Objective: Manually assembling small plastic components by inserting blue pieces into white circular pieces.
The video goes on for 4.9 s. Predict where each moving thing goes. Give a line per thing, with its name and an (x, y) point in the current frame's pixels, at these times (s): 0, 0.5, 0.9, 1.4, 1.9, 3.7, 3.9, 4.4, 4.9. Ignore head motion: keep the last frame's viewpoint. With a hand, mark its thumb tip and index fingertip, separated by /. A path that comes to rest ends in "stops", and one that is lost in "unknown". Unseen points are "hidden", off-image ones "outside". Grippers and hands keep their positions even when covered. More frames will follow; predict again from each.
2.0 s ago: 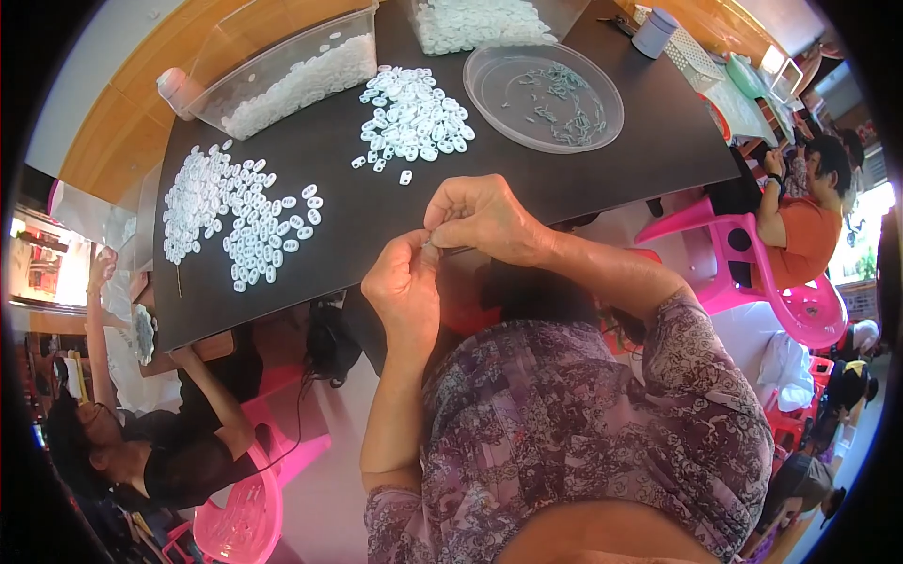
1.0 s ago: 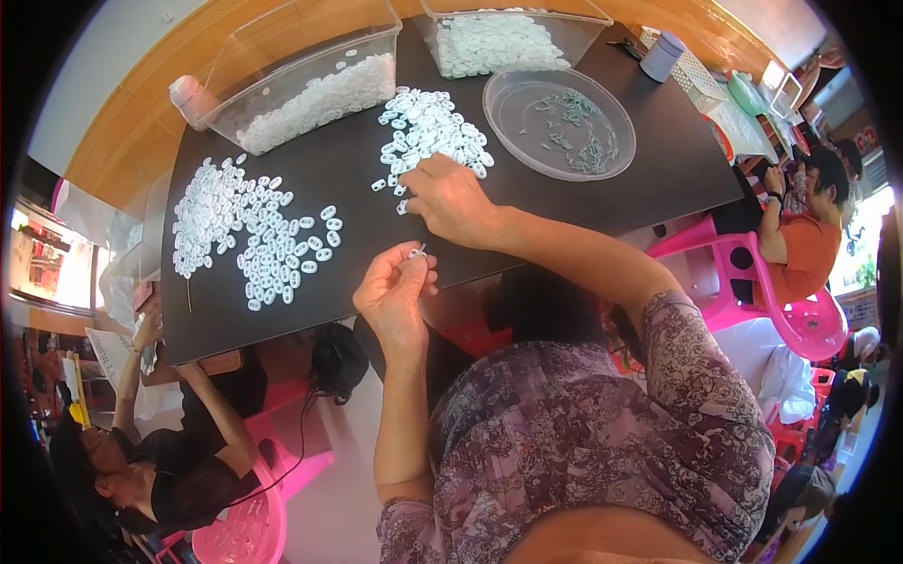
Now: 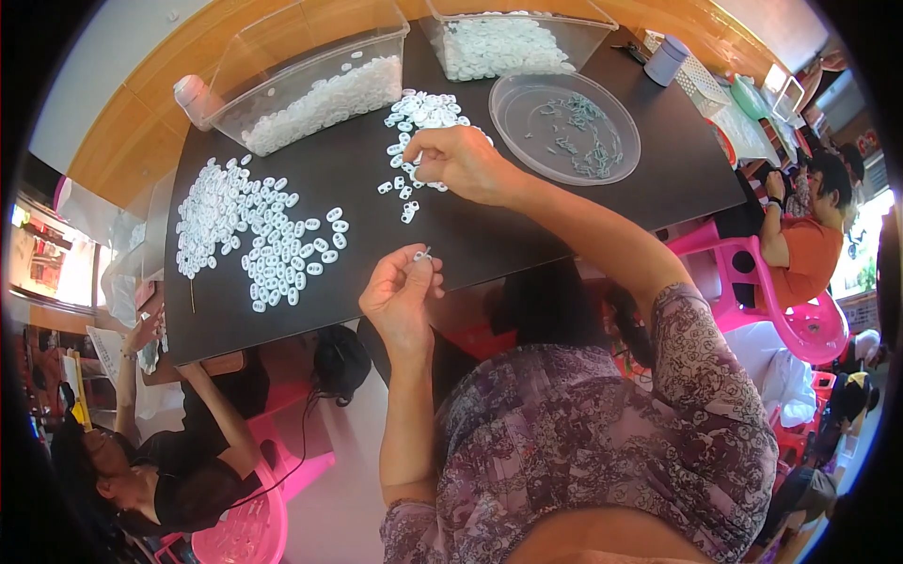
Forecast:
white oval plastic shell: (418, 159) (434, 230) (441, 249) (444, 244) (437, 241) (429, 252) stops
right hand: (425, 171)/(418, 162) (442, 226)/(435, 215) (443, 251)/(431, 243) (444, 232)/(438, 238) (448, 239)/(436, 234) (442, 249)/(432, 245) stops

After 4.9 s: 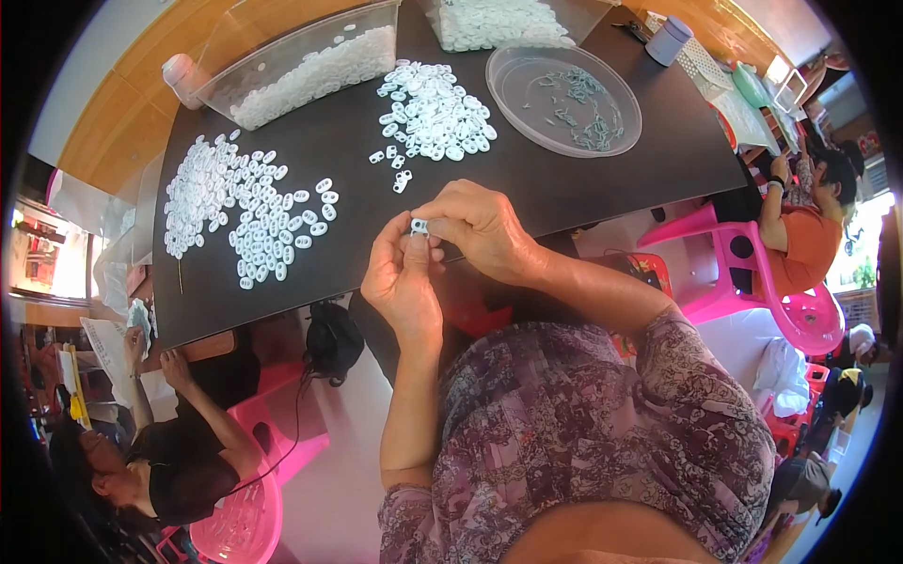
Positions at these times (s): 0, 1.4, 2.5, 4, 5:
small white plastic insert: (418, 233) (429, 233) (426, 238) (422, 255) (423, 264)
white oval plastic shell: (419, 226) (427, 226) (425, 235) (422, 254) (423, 262)
left hand: (419, 233)/(410, 214) (417, 230)/(416, 216) (412, 242)/(409, 225) (406, 263)/(412, 249) (411, 271)/(413, 258)
right hand: (436, 222)/(421, 217) (441, 235)/(429, 211) (435, 249)/(428, 223) (424, 261)/(430, 241) (426, 262)/(434, 252)

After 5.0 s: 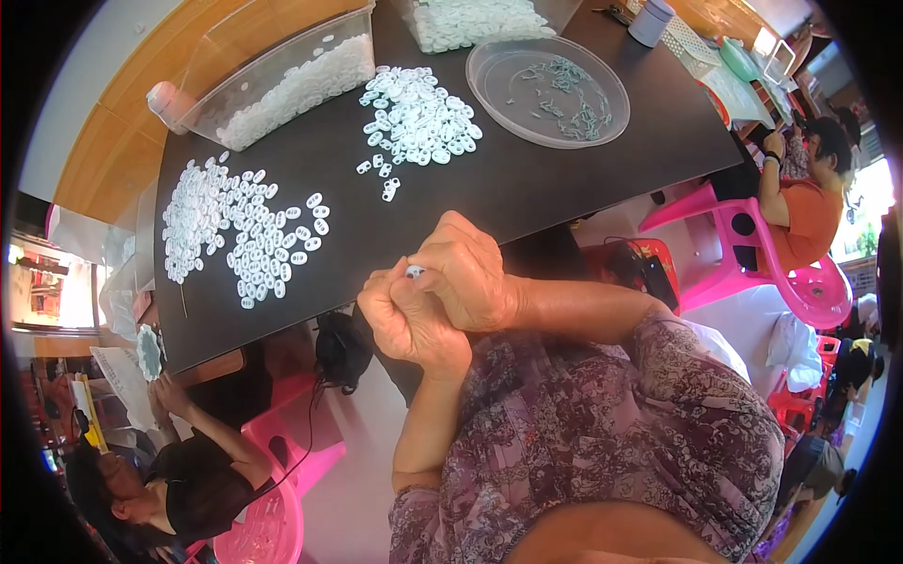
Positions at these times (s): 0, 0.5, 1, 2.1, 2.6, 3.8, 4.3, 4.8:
white oval plastic shell: (415, 271) (439, 169) hidden hidden hidden hidden hidden hidden
small white plastic insert: (388, 193) (388, 193) hidden (467, 204) (454, 216) hidden (452, 218) (453, 218)
left hand: (403, 281)/(404, 266) (383, 223)/(372, 203) (387, 199)/(384, 196) (466, 210)/(452, 199) (443, 214)/(442, 214) unknown
right hand: (418, 270)/(424, 260) (448, 170)/(448, 160) outside (480, 214)/(478, 219) (520, 134)/(520, 131) (523, 95)/(511, 88) (529, 99)/(520, 95) (517, 108)/(519, 108)

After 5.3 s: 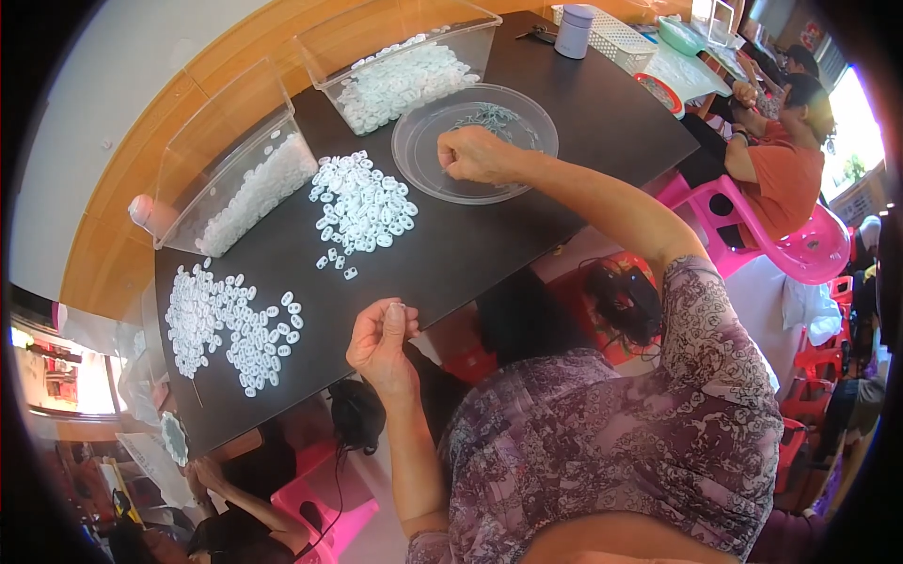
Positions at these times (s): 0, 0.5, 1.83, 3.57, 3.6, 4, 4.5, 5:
small white plastic insert: (397, 302) (396, 302) (398, 304) (395, 308) (395, 307) (396, 305) (404, 304) (407, 328)
small blue pin: hidden hidden hidden hidden hidden hidden (421, 283) (412, 324)
left hand: (393, 305)/(394, 300) (393, 304)/(396, 302) (395, 307)/(397, 304) (393, 308)/(391, 306) (393, 308)/(391, 305) (391, 305)/(393, 302) (402, 305)/(401, 298) (407, 327)/(406, 323)
right hand: (452, 169)/(451, 163) (443, 159)/(438, 154) (451, 170)/(451, 165) (436, 185)/(432, 186) (436, 185)/(433, 186) (445, 174)/(446, 172) (429, 277)/(424, 269) (419, 323)/(414, 309)

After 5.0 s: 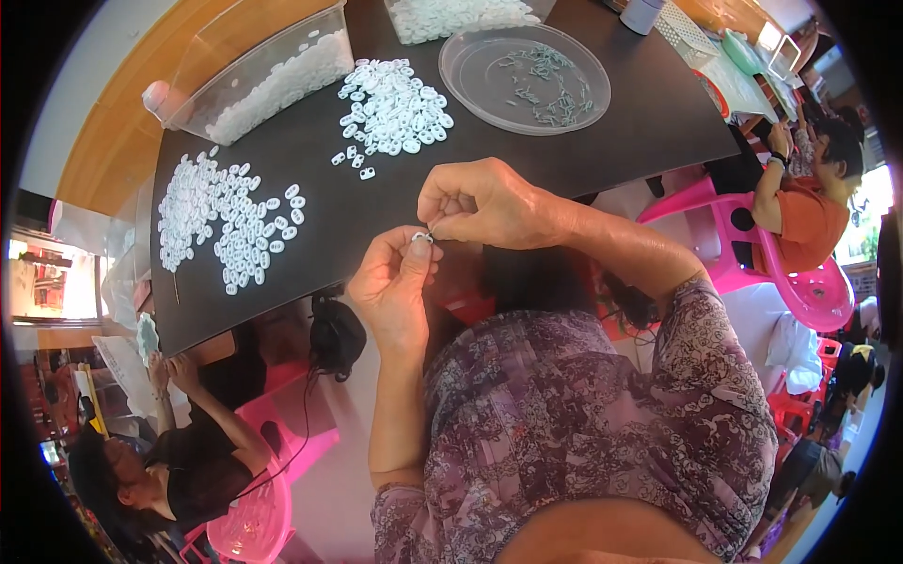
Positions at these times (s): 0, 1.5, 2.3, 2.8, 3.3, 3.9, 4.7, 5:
small white plastic insert: (422, 237) (424, 289) (405, 286) (389, 238) (383, 222) stops
small blue pin: (429, 233) (427, 284) (406, 279) (395, 231) (389, 217) stops
left hand: (422, 236)/(422, 232) (425, 290)/(429, 283) (410, 283)/(414, 280) (387, 237)/(390, 232) (382, 221)/(384, 216) (382, 220)/(386, 216) unknown
right hand: (438, 232)/(435, 216) (435, 288)/(432, 273) (416, 275)/(421, 273) (426, 178)/(422, 167) (439, 149)/(430, 145) (459, 142)/(442, 135) (455, 147)/(441, 149) (444, 165)/(439, 156)

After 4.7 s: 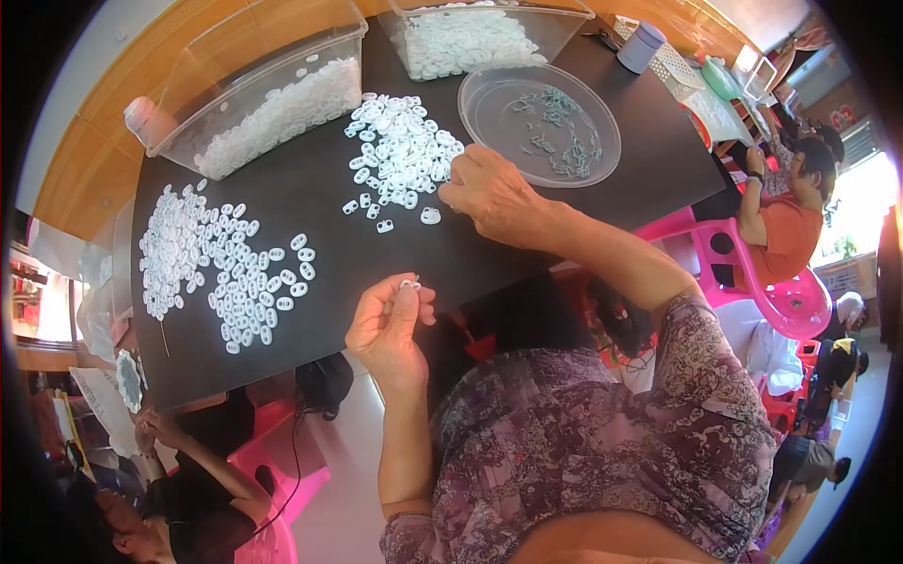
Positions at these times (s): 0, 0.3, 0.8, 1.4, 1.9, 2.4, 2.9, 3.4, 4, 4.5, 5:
white oval plastic shell: hidden (454, 220) (445, 267) (433, 274) (433, 265) (433, 262) (429, 267) (425, 268) (426, 271) stops
right hand: (469, 198)/(457, 200) (463, 219)/(457, 209) (442, 249)/(440, 259) (442, 267)/(432, 265) (442, 268)/(429, 264) (442, 257)/(431, 255) (436, 261)/(424, 258) (433, 263)/(421, 258) (436, 265)/(420, 263) (431, 271)/(419, 267) (435, 270)/(427, 265)

